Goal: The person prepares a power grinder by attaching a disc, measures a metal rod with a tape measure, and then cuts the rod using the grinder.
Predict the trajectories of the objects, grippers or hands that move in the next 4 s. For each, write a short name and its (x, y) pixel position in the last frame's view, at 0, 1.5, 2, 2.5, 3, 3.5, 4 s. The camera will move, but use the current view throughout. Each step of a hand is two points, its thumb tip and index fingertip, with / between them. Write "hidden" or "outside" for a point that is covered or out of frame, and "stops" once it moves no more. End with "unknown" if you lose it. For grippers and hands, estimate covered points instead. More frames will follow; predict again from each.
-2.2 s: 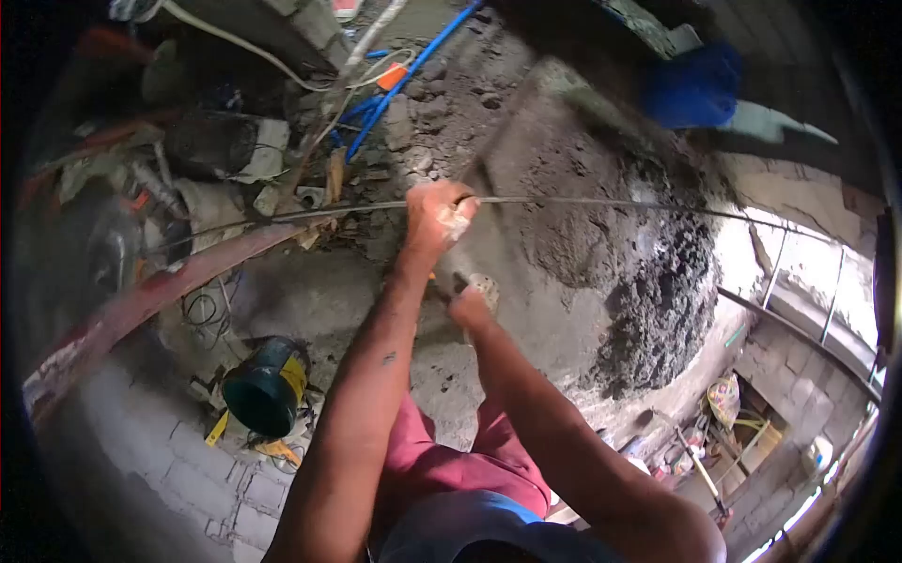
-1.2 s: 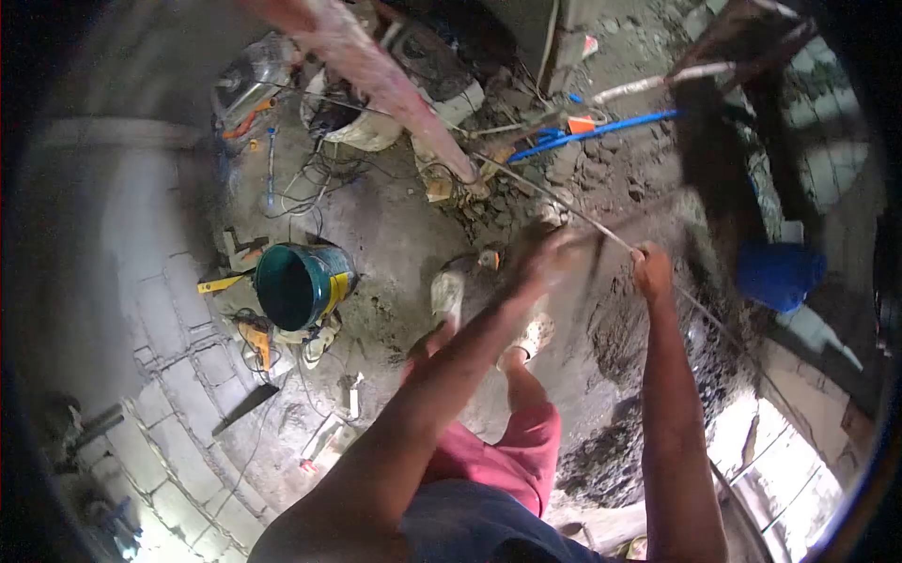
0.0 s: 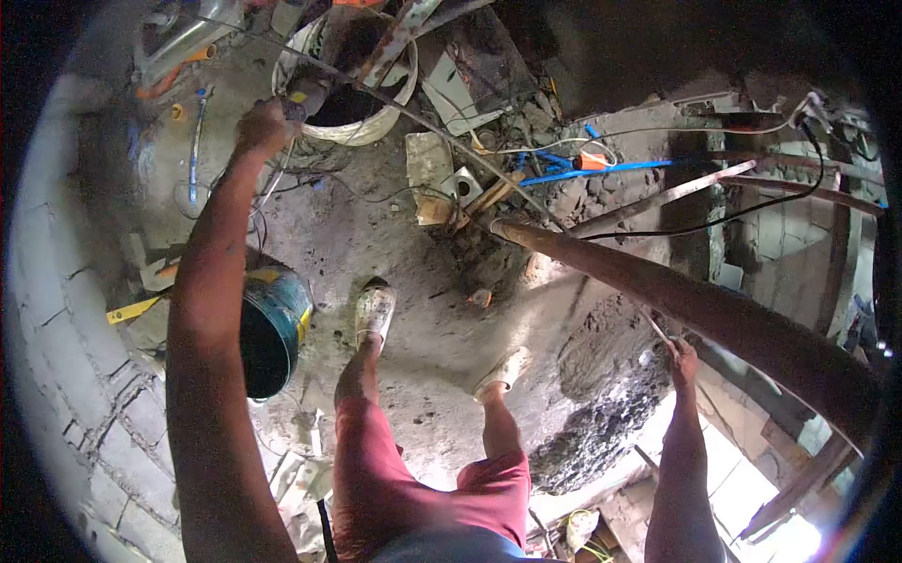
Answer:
long steel rebar rod: (578, 239) (704, 378) stops
grey angle grinder: (303, 96) (643, 461) (653, 456) (636, 454) (646, 429) (659, 405) (618, 429)
dark grey cutting disc: hidden (676, 415) (681, 412) (669, 411) (679, 392) (681, 368) hidden
left hand: (301, 126)/(283, 104) (643, 492)/(630, 467) (646, 505)/(644, 473) (617, 498)/(610, 468) (615, 467)/(617, 433) (624, 454)/(632, 406) (591, 470)/(608, 417)
right hand: (669, 348)/(668, 347) (664, 448)/(648, 430) (661, 451)/(649, 430) (650, 457)/(641, 437) (664, 426)/(648, 417) (664, 395)/(658, 396) (628, 418)/(611, 413)

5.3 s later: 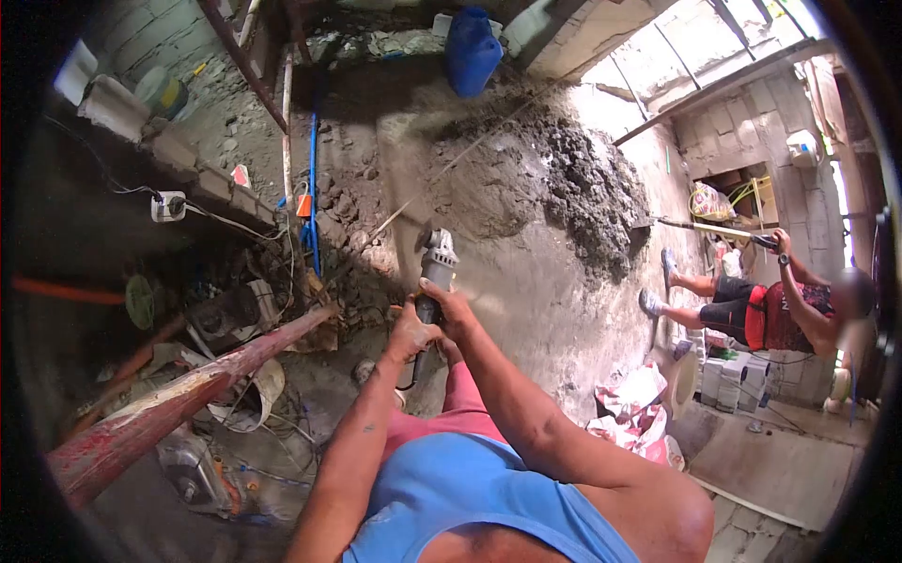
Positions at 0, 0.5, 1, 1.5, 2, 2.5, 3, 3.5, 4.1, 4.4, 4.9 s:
grey angle grinder: (430, 296) (423, 285) (433, 280) (425, 282) (420, 286) (428, 286) (453, 293) (454, 292) (421, 309) (426, 322) (428, 291)
dark grey cutting disc: (423, 239) (419, 223) (436, 217) (425, 223) (416, 229) (440, 227) (466, 233) (471, 227) (416, 237) (418, 265) (417, 255)
small metal lock nut: hidden hidden hidden hidden hidden (440, 227) (464, 233) (471, 227) (415, 236) (417, 265) (416, 256)
left hand: (439, 328)/(424, 300) (437, 329)/(427, 296) (445, 337)/(431, 287) (428, 336)/(409, 287) (426, 334)/(401, 293) (440, 348)/(402, 292) (464, 364)/(428, 301) (431, 326)/(394, 282) (427, 294)/(391, 254) (421, 324)/(405, 312) (407, 385)/(373, 378)
right hand: (423, 284)/(421, 290) (448, 274)/(418, 275) (448, 272)/(427, 278) (422, 281)/(411, 284) (414, 285)/(413, 284) (426, 297)/(417, 289) (459, 306)/(442, 292) (465, 296)/(438, 296) (432, 308)/(405, 315) (430, 321)/(415, 330) (422, 293)/(427, 298)

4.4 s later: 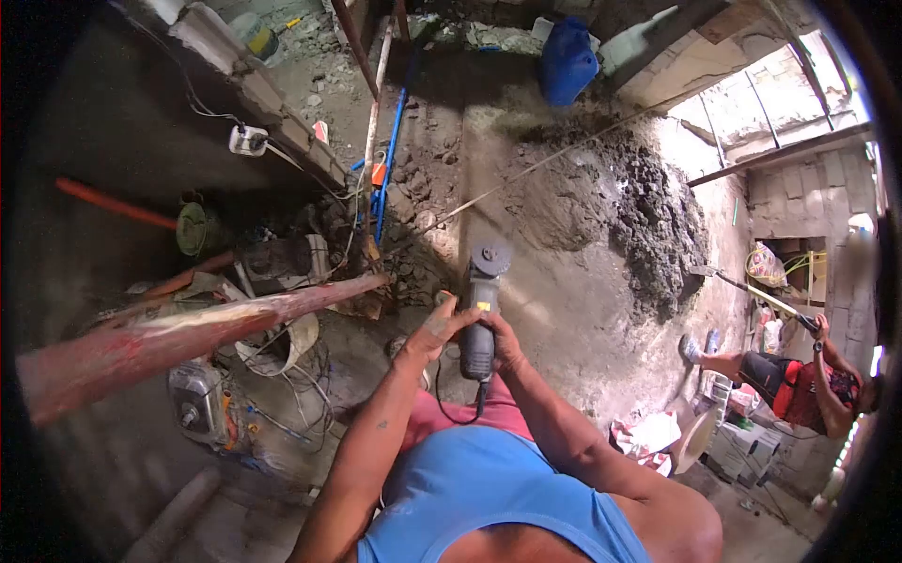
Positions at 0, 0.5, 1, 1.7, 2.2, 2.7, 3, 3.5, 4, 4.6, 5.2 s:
grey angle grinder: (481, 312) (484, 285) (474, 262) stops
dark grey cutting disc: (490, 255) (482, 247) (473, 228) (476, 237) (476, 237) (476, 237) (476, 237) (476, 237) (476, 237) hidden hidden
small metal lock nut: (489, 255) (481, 247) (473, 228) hidden hidden hidden hidden hidden (477, 240) hidden hidden
white power socket box: (248, 141) (248, 141) (248, 141) (248, 141) (248, 141) (256, 132) (262, 131) (248, 122) stops
black power plug: (257, 144) (257, 144) (257, 144) (257, 144) (257, 144) (267, 140) (279, 132) (303, 203) hidden hidden hidden
left hand: (478, 312)/(461, 298) (441, 370)/(410, 355) (421, 412)/(406, 394) (420, 354)/(409, 349) (239, 164)/(238, 165) (281, 157)/(268, 150) (258, 136)/(266, 129) (232, 153)/(241, 147) (446, 319)/(439, 305) (449, 280)/(440, 273) (481, 272)/(474, 265)
right hand: (484, 312)/(467, 317) (477, 285)/(480, 290) (471, 261)/(471, 263) (475, 288)/(472, 289) (266, 139)/(275, 134) (284, 141)/(288, 136) (294, 131)/(301, 127) (344, 192)/(340, 189) (485, 270)/(489, 274) (473, 245)/(480, 241) (481, 251)/(487, 248)

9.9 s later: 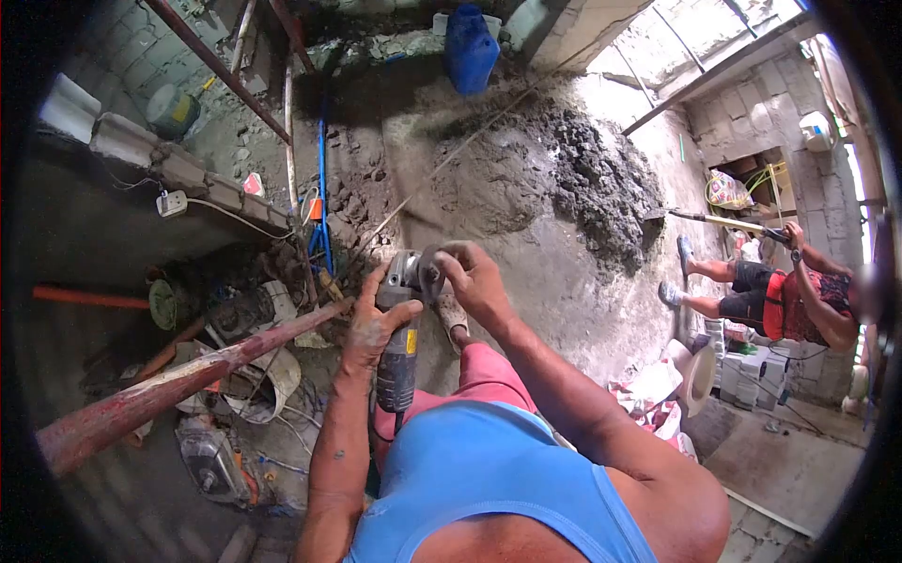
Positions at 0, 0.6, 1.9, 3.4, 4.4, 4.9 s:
grey angle grinder: (399, 328) (386, 331) (400, 330) (416, 339) (421, 334) (421, 332)
left hand: (420, 309)/(397, 264) (413, 319)/(386, 272) (418, 306)/(409, 272) (428, 315)/(428, 283) (436, 310)/(434, 277) (435, 309)/(434, 276)
right hand: (437, 261)/(444, 254) (429, 284)/(429, 260) (436, 291)/(440, 266) (449, 296)/(449, 279) (454, 293)/(455, 272) (459, 295)/(456, 272)

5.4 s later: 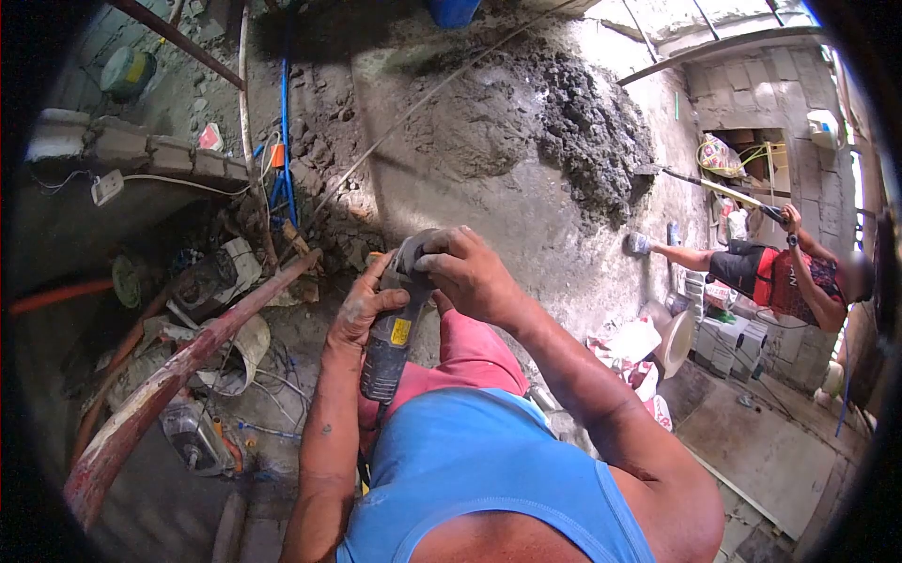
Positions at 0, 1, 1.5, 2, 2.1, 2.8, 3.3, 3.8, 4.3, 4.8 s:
dark grey cutting disc: (420, 253) (433, 266) (428, 267) (438, 265) (435, 261) (424, 261) (419, 260) (421, 263) (428, 264) (453, 254)
small metal lock nut: (455, 251) (497, 245) hidden hidden hidden hidden hidden hidden hidden hidden
right hand: (439, 279)/(425, 259) (503, 221)/(491, 218) (451, 268)/(451, 278) (458, 269)/(461, 275) (455, 268)/(457, 278) (439, 269)/(444, 283) (431, 267)/(438, 283) (434, 270)/(443, 284) (437, 273)/(443, 288) (462, 258)/(454, 262)

